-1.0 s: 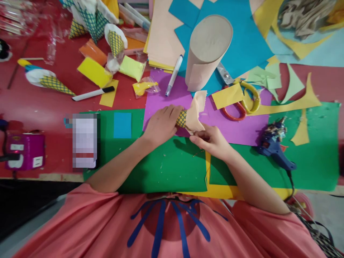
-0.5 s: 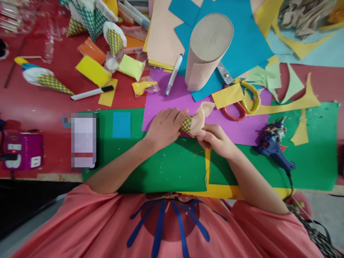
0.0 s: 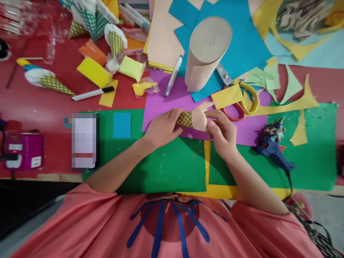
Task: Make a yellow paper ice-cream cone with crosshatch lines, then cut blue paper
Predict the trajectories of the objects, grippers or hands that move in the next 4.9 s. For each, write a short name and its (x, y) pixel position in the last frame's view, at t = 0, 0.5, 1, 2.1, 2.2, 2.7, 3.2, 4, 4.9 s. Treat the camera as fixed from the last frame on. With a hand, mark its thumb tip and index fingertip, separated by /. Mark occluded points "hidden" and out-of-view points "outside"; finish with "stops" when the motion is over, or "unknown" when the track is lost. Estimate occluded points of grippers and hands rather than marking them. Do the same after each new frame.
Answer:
yellow crosshatched paper cone: (184, 119) (186, 121) (188, 123) (187, 124) (187, 125) (187, 125) (187, 126) (181, 128) (183, 123)
beige tissue piece: (199, 118) (200, 120) (205, 122) (200, 120) (201, 120) (201, 122) (201, 124) (193, 128) (194, 122)
left hand: (177, 126)/(181, 114) (176, 125)/(183, 115) (182, 128)/(186, 114) (180, 128)/(185, 117) (180, 129)/(186, 118) (179, 127)/(187, 116) (187, 132)/(191, 118) (176, 126)/(180, 120) (178, 127)/(184, 116)
right hand: (204, 123)/(200, 119) (191, 135)/(194, 124) (198, 125)/(202, 135) (195, 126)/(195, 134) (194, 127)/(193, 132) (192, 133)/(192, 133) (194, 130)/(195, 134) (186, 134)/(198, 149) (192, 129)/(193, 132)

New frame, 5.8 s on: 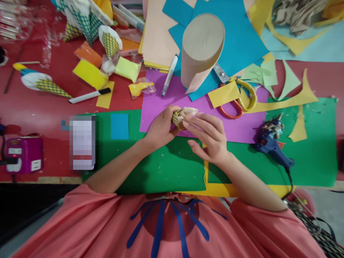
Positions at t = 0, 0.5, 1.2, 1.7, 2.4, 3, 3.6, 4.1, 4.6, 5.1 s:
yellow crosshatched paper cone: (177, 118) (177, 121) (178, 121) (180, 124) (181, 123) (181, 122) (178, 122) (179, 122) (175, 125) (175, 125)
beige tissue piece: (187, 115) (187, 116) (187, 116) (182, 123) (182, 122) (182, 121) (180, 118) hidden hidden hidden
left hand: (179, 125)/(179, 111) (180, 127)/(181, 113) (181, 128)/(184, 113) (184, 130)/(179, 114) (184, 131)/(181, 114) (182, 129)/(181, 113) (184, 129)/(181, 113) (180, 128)/(182, 114) (178, 125)/(177, 120) (177, 126)/(177, 119)
right hand: (190, 140)/(184, 125) (184, 141)/(177, 125) (182, 141)/(177, 125) (184, 140)/(186, 112) (180, 142)/(176, 126) (191, 138)/(186, 122) (184, 140)/(177, 127) (182, 142)/(174, 127) (181, 145)/(174, 131) (180, 145)/(171, 132)

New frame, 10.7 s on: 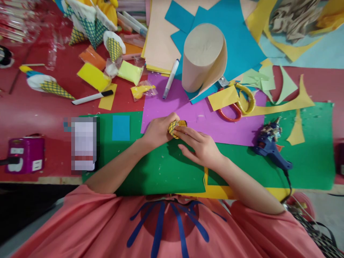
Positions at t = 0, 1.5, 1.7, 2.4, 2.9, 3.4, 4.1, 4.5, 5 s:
yellow crosshatched paper cone: (175, 128) (177, 128) (177, 127) (175, 127) (177, 129) (176, 127) (163, 104) (156, 102) (151, 102)
beige tissue roll: (203, 57) (203, 57) (203, 57) (203, 57) (203, 57) (203, 57) (198, 56) (205, 89) (191, 111)
left hand: (178, 131)/(176, 125) (180, 128)/(176, 127) (179, 128)/(177, 126) (178, 128)/(176, 125) (178, 130)/(176, 127) (177, 128)/(175, 126) (161, 112)/(163, 94) (158, 109)/(165, 95) (176, 122)/(181, 102)
right hand: (181, 147)/(174, 133) (181, 146)/(174, 133) (181, 147)/(175, 132) (179, 147)/(174, 132) (181, 145)/(175, 135) (181, 147)/(172, 135) (186, 72)/(216, 2) (217, 85)/(220, 69) (213, 111)/(219, 89)

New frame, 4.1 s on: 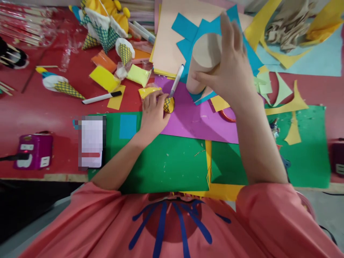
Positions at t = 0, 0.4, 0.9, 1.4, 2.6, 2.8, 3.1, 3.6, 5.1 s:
yellow crosshatched paper cone: (168, 105) (165, 102) (161, 101) stops
beige tissue roll: (204, 62) (210, 91) (196, 111) (203, 122) (211, 124) (212, 124) (218, 113) (218, 115) (239, 83)
beige tissue piece: hidden hidden hidden hidden (187, 130) (188, 130) (194, 130) (194, 127) (195, 122)
left hand: (166, 112)/(169, 95) (168, 108)/(174, 95) (185, 120)/(187, 103) (186, 121)/(185, 100) (183, 111)/(165, 123) (182, 112)/(165, 124) (183, 114)/(169, 126) (193, 129)/(191, 131) (192, 126)/(192, 122)
right hand: (194, 75)/(221, 17) (223, 87)/(225, 73) (218, 110)/(223, 91) (214, 113)/(191, 114) (215, 112)/(197, 111) (216, 111)/(199, 111) (227, 106)/(210, 106) (220, 107)/(207, 105) (243, 81)/(244, 73)

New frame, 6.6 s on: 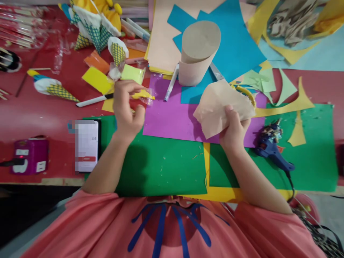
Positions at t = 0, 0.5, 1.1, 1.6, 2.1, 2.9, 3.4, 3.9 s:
yellow crosshatched paper cone: hidden (131, 111) (173, 114) (180, 124) (178, 124) (180, 124) (181, 125) (183, 126)
beige tissue piece: hidden hidden (173, 114) (180, 123) hidden hidden hidden hidden
beige tissue piece: (221, 108) (219, 107) (217, 103) (203, 113) (194, 115) (193, 117) (195, 118) (196, 119)
left hand: (138, 104)/(141, 90) (117, 112)/(133, 99) (170, 125)/(169, 108) (177, 130)/(178, 118) (175, 128)/(176, 117) (172, 130)/(177, 118) stops
right hand: (228, 106)/(231, 98) (225, 107)/(225, 100) (221, 108)/(223, 99) (205, 125)/(200, 117) (202, 137)/(197, 107) (195, 136)/(180, 126) (188, 132)/(187, 130) (195, 129)/(184, 132)

